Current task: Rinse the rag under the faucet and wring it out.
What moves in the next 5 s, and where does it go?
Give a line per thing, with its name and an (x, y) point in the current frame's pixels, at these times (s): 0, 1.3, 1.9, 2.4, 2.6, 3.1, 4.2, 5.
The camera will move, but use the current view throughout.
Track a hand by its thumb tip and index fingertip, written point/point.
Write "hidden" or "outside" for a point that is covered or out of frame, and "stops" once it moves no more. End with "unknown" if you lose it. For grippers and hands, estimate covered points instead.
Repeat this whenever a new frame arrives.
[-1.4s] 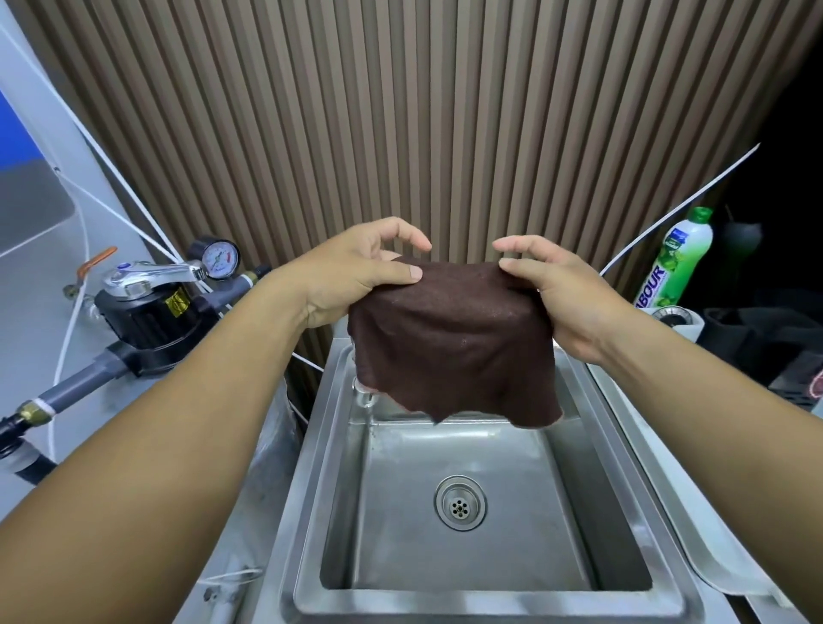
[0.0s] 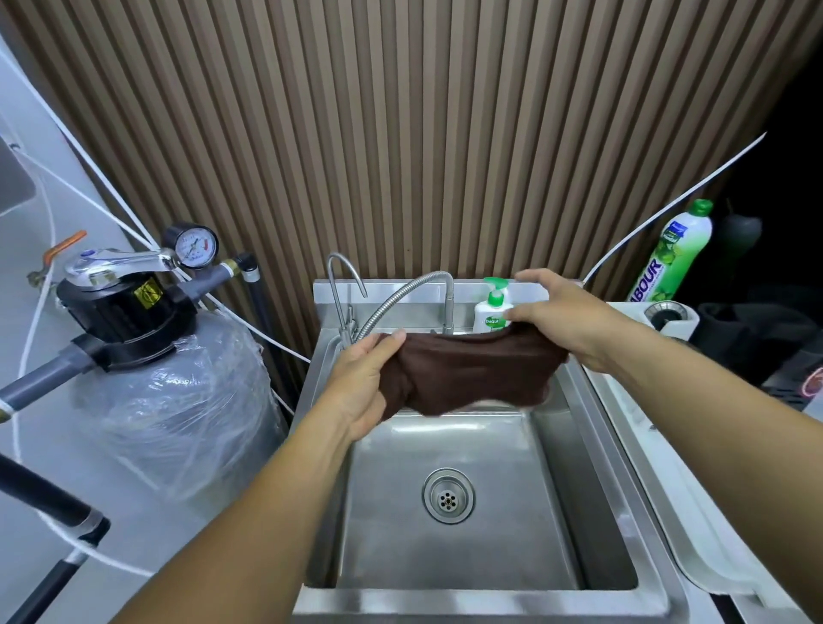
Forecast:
brown rag: (465, 369) (441, 317) (452, 315) (448, 319) (451, 336) (453, 409) (429, 402) (459, 472)
flexible metal faucet spout: (399, 295) (399, 295) (399, 295) (399, 295) (399, 295) (399, 295) (399, 295) (404, 310)
left hand: (407, 337)/(412, 341) (360, 288)/(362, 272) (356, 307)/(354, 302) (342, 300)/(337, 314) (353, 322)/(348, 321) (447, 366)/(442, 347) (391, 374)/(394, 354) (394, 377)/(383, 397)
right hand: (504, 314)/(508, 281) (522, 254)/(517, 235) (531, 234)/(528, 232) (532, 242)/(553, 261) (527, 267)/(546, 281) (459, 343)/(469, 341) (433, 390)/(442, 370) (471, 458)/(464, 453)

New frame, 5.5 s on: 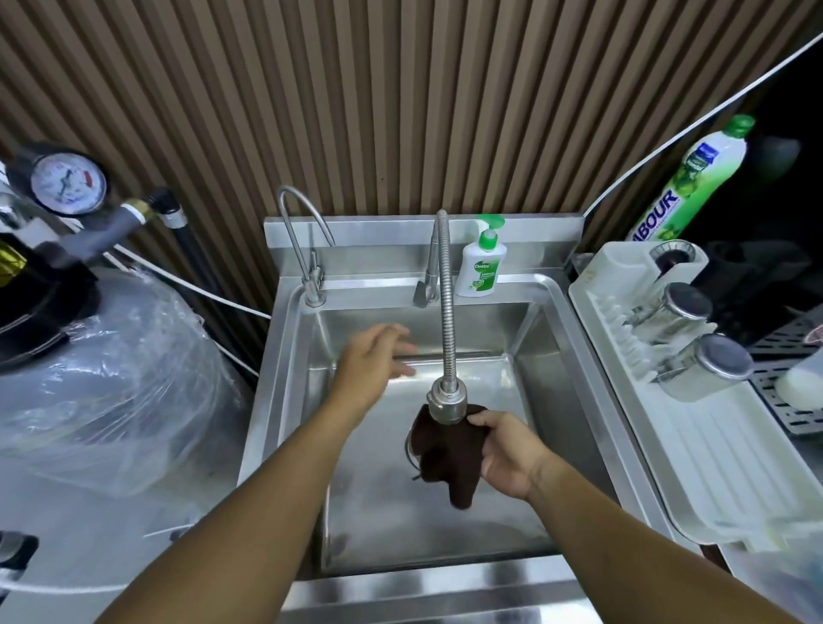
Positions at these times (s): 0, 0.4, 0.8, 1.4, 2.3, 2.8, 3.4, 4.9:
left hand: (394, 330)/(410, 337) (443, 287)/(435, 297) (401, 285)/(409, 301) (441, 419)/(444, 432) (427, 407)/(436, 400) (454, 408)/(462, 429) (457, 421)/(455, 431) (423, 398)/(446, 417)
right hand: (476, 426)/(452, 421) (488, 428)/(460, 427) (480, 429)/(453, 424) (453, 419)/(435, 420) (451, 405)/(442, 398) (445, 401)/(438, 433) (441, 418)/(441, 431) (443, 400)/(435, 423)

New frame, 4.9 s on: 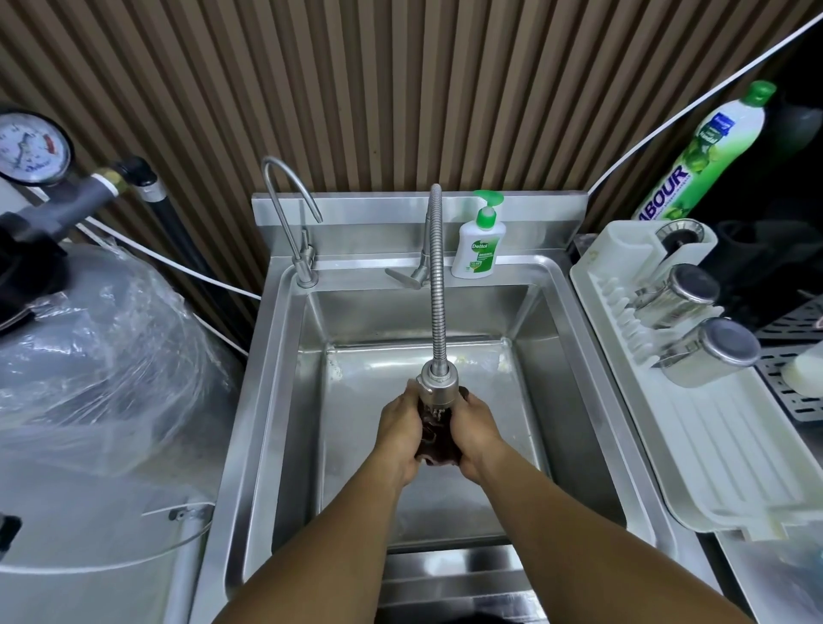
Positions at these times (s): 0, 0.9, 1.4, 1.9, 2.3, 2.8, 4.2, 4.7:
left hand: (416, 381)/(439, 401) (447, 395)/(441, 408) (444, 461)/(445, 420) (412, 422)/(420, 416) (424, 425)/(427, 418) (425, 418)/(423, 423) (414, 440)/(421, 423) (426, 421)/(426, 421)
right hand: (436, 384)/(428, 407) (425, 397)/(425, 409) (446, 409)/(432, 410) (445, 432)/(438, 416) (473, 382)/(459, 407) (433, 376)/(419, 435) (415, 475)/(433, 456) (450, 420)/(449, 423)

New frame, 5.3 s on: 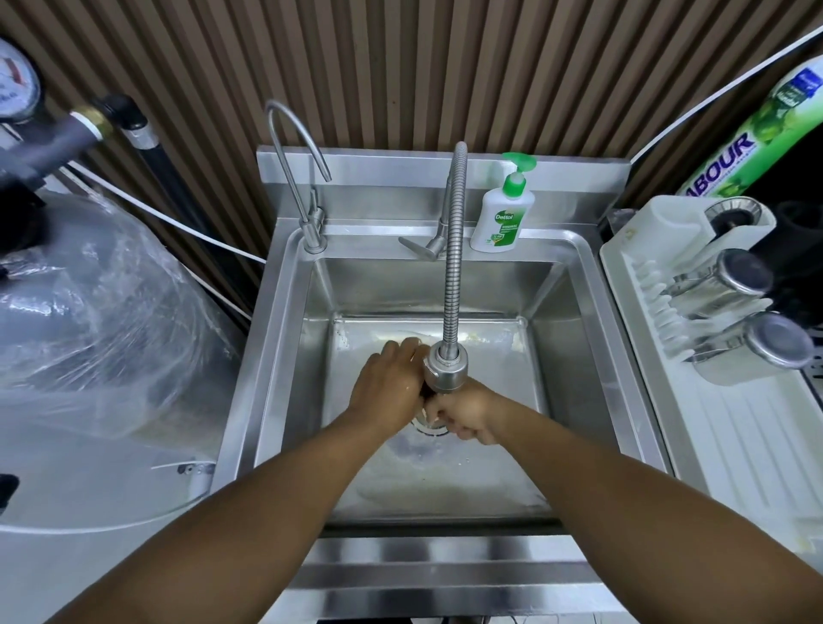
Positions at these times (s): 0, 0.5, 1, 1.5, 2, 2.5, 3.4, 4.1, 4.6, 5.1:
brown rag: (427, 396) (433, 405) (440, 400) (418, 395) (424, 395) (419, 387) (425, 443) (423, 434) (405, 438) (427, 445)
metal faucet lever: (414, 247) (414, 247) (414, 247) (414, 247) (426, 252) (432, 245) stops
left hand: (414, 393)/(419, 360) (433, 396)/(431, 385) (429, 411)/(429, 409) (415, 334)/(418, 314) (427, 254)/(421, 246) (404, 368)/(412, 292) (410, 450)/(406, 456) (414, 446)/(420, 401) (394, 431)/(390, 419) (410, 472)/(411, 469)
right hand: (433, 420)/(435, 414) (422, 444)/(441, 424) (446, 398)/(451, 394) (420, 413)/(425, 403) (433, 411)/(433, 403) (436, 420)/(415, 401) (435, 442)/(432, 438) (431, 474)/(432, 464) (392, 484)/(414, 470) (441, 438)/(434, 430)

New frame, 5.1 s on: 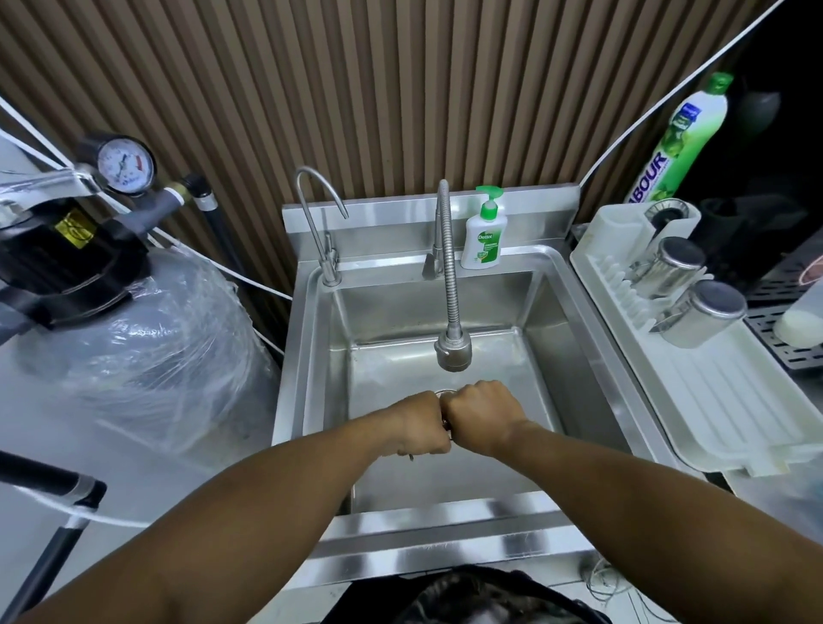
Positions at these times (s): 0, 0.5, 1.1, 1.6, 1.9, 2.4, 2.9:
brown rag: (446, 418) (434, 393) (415, 324) (427, 309) (467, 309) (603, 312) (766, 398)
left hand: (435, 441)/(435, 435) (462, 412)/(459, 385) (380, 283)/(393, 302) (378, 267)/(390, 255) (390, 269)/(414, 259) (524, 313)/(569, 242) (710, 396)/(715, 339)
right hand: (457, 412)/(451, 409) (446, 384)/(440, 377) (435, 306)/(433, 273) (473, 267)/(457, 254) (508, 277)/(501, 270) (646, 308)/(640, 279) outside/(789, 349)

